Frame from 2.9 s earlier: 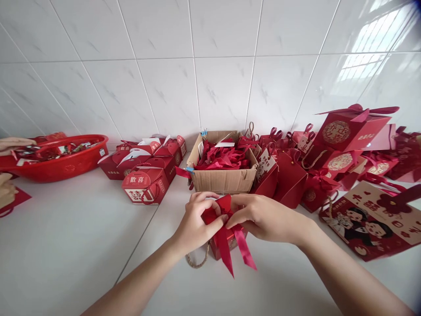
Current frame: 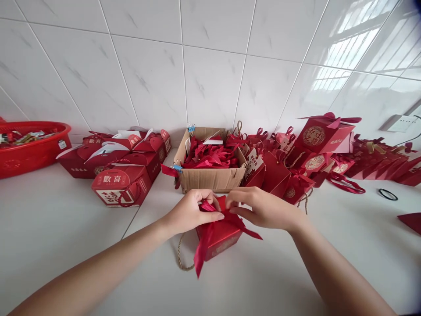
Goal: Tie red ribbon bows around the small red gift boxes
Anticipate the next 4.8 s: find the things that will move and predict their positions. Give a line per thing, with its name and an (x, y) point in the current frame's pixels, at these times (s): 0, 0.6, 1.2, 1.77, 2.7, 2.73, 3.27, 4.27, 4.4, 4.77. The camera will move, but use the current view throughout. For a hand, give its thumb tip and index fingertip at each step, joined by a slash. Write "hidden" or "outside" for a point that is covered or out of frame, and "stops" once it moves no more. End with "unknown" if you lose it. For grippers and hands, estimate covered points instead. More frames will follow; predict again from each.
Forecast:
red gift box with ribbon bow and twine handle: (219, 233) (218, 236) (220, 237) (221, 236) (224, 243) (224, 243) (223, 239) (311, 148) (340, 134) (316, 154)
left hand: (225, 215)/(210, 211) (227, 213)/(209, 215) (224, 206)/(211, 214) (226, 214)/(213, 216) (232, 227)/(205, 221) (232, 227)/(205, 222) (218, 207)/(216, 209) (208, 192)/(209, 210) (208, 193)/(209, 211) (209, 197)/(207, 212)
right hand: (236, 209)/(228, 214) (236, 204)/(241, 204) (236, 210)/(228, 211) (237, 214)/(230, 212) (240, 222)/(237, 216) (240, 222)/(237, 216) (240, 225)/(224, 196) (332, 166)/(349, 115) (368, 140)/(391, 105) (322, 158)/(336, 132)

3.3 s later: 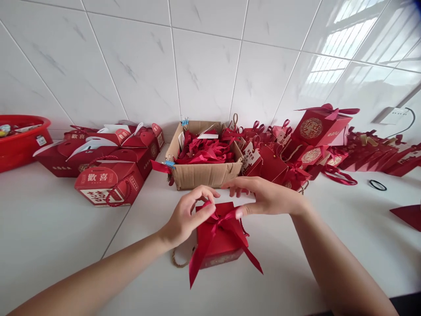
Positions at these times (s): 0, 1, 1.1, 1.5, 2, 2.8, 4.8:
red gift box with ribbon bow and twine handle: (219, 238) (309, 142) (341, 126) (312, 148) (308, 154) (305, 162) (305, 162)
red gift box with red cord handle: (109, 183) (109, 183) (109, 183) (109, 183) (109, 183) (109, 183) (117, 178)
left hand: (214, 205)/(211, 208) (203, 189)/(205, 208) (203, 191)/(204, 209) (204, 195)/(202, 210) (202, 196)/(201, 210) (207, 201)/(203, 212) (124, 185)/(114, 174)
right hand: (237, 224)/(219, 193) (336, 160)/(356, 103) (372, 131)/(398, 93) (319, 151)/(334, 125) (310, 154)/(324, 127) (363, 123)/outside unknown

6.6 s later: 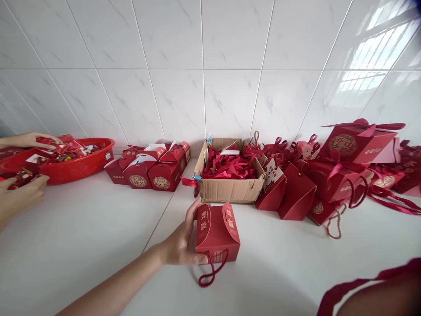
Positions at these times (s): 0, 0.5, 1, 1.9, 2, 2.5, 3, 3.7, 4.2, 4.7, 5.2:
long red satin ribbon: hidden (269, 254) (270, 244) (261, 224) (260, 221) (246, 238) (247, 230) (248, 237) stops
left hand: (206, 264)/(199, 199) (193, 241)/(200, 194) (268, 211)/(264, 234) (218, 215)/(209, 227) (211, 211)/(201, 224) (223, 210)/(225, 219) (227, 212)/(231, 211) (219, 225)/(216, 220) (224, 224)/(217, 224) (224, 220)/(219, 224) (227, 209)/(223, 223)

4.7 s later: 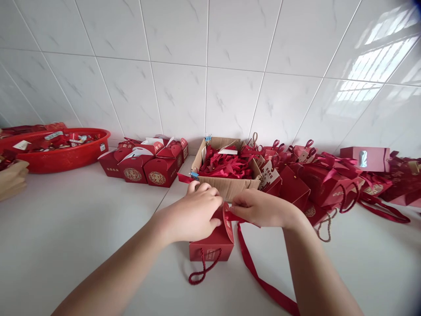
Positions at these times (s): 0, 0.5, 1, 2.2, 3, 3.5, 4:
long red satin ribbon: (241, 239) (242, 239) (239, 234) (283, 257) (235, 235) stops
left hand: (219, 217)/(214, 221) (223, 207)/(218, 220) (224, 195)/(216, 208) (203, 209)/(198, 210) (197, 209)/(193, 207) (198, 211)/(193, 208) (199, 212)/(194, 208)
right hand: (232, 210)/(246, 217) (230, 207)/(241, 216) (228, 199)/(222, 208) (285, 173)/(282, 196) (215, 209)/(227, 210) (217, 204)/(226, 208) (214, 204)/(224, 209)

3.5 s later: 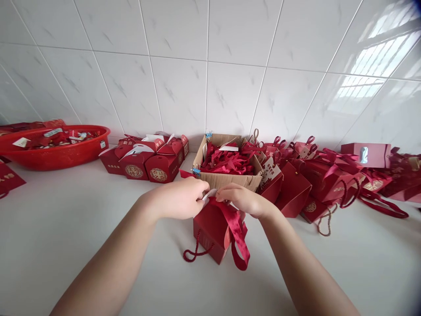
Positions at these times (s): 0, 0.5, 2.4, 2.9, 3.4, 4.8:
red gift box with red cord handle: (213, 230) (213, 230) (212, 225) (207, 227) (210, 231) (222, 228)
long red satin ribbon: (237, 230) (237, 229) (157, 145) (168, 166) (187, 176) (240, 186)
left hand: (200, 206)/(196, 203) (201, 206)/(196, 203) (96, 107)/(96, 109) (117, 115)/(123, 120) (157, 129)/(166, 133) (254, 151)/(270, 131)
right hand: (219, 199)/(228, 203) (216, 199)/(226, 204) (241, 226)/(244, 235) (244, 187)/(252, 203) (257, 166)/(264, 182) (236, 175)/(234, 185)

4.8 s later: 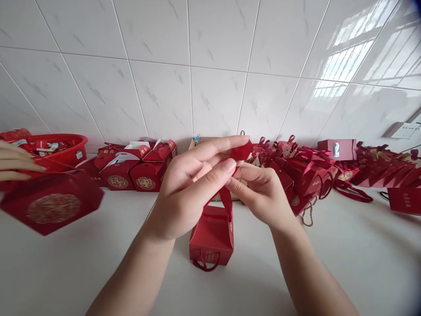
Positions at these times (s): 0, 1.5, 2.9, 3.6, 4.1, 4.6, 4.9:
red gift box with red cord handle: (212, 236) (225, 251) (221, 245) (222, 249) stops
long red satin ribbon: (227, 193) (247, 164) (219, 174) (217, 172) (217, 172) (215, 170) (213, 169)
left hand: (236, 160)/(249, 141) (244, 170)/(242, 183) (231, 153)/(229, 154) (225, 145)/(226, 151) (225, 146)/(223, 146) (221, 145)/(217, 141) (217, 141)/(217, 137)
right hand: (223, 182)/(222, 192) (246, 164)/(240, 167) (266, 155)/(269, 137) (263, 158)/(268, 138) (264, 157)/(268, 139) (261, 158)/(263, 142) (264, 157)/(263, 142)

